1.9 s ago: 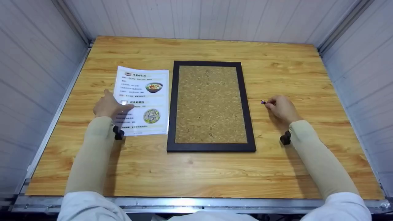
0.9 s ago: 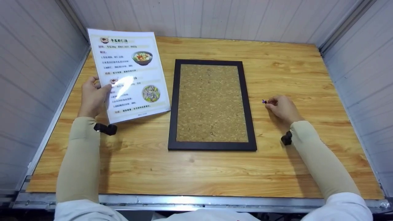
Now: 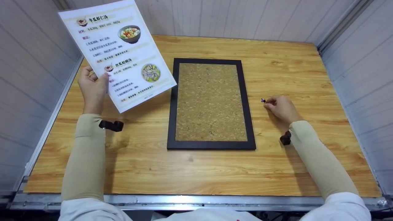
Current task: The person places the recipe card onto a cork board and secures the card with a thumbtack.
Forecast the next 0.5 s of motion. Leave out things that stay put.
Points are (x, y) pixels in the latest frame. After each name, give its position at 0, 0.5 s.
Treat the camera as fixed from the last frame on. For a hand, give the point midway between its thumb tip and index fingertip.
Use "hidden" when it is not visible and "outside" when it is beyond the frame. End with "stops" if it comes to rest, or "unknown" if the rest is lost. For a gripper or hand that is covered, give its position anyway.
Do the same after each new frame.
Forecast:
right hand: (263, 103) (237, 88)

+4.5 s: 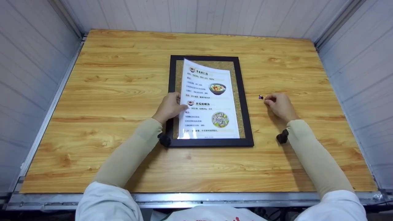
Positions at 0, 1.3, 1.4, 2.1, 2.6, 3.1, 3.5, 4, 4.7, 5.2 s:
shiny metal thumbtack: hidden hidden hidden (261, 101) (258, 99) (252, 100) (248, 101) (242, 107) (238, 116) (236, 123)
right hand: (263, 100) (263, 101) (263, 101) (260, 99) (256, 98) (251, 98) (247, 99) (240, 106) (237, 115) (235, 121)

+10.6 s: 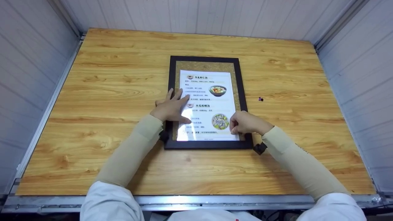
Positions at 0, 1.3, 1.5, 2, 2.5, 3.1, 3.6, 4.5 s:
right hand: (231, 132) (232, 129) (232, 129) (231, 129) (232, 130) (233, 131) (234, 130) (252, 102)

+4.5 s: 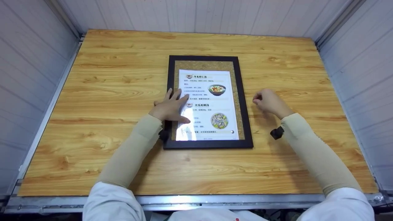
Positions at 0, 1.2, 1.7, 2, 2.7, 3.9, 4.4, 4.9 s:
shiny metal thumbtack: hidden (260, 97) (260, 97) (258, 95) (246, 86) (230, 76) (228, 75) (227, 75)
right hand: (252, 101) (260, 97) (260, 98) (256, 95) (245, 85) (228, 76) (227, 75) (225, 75)

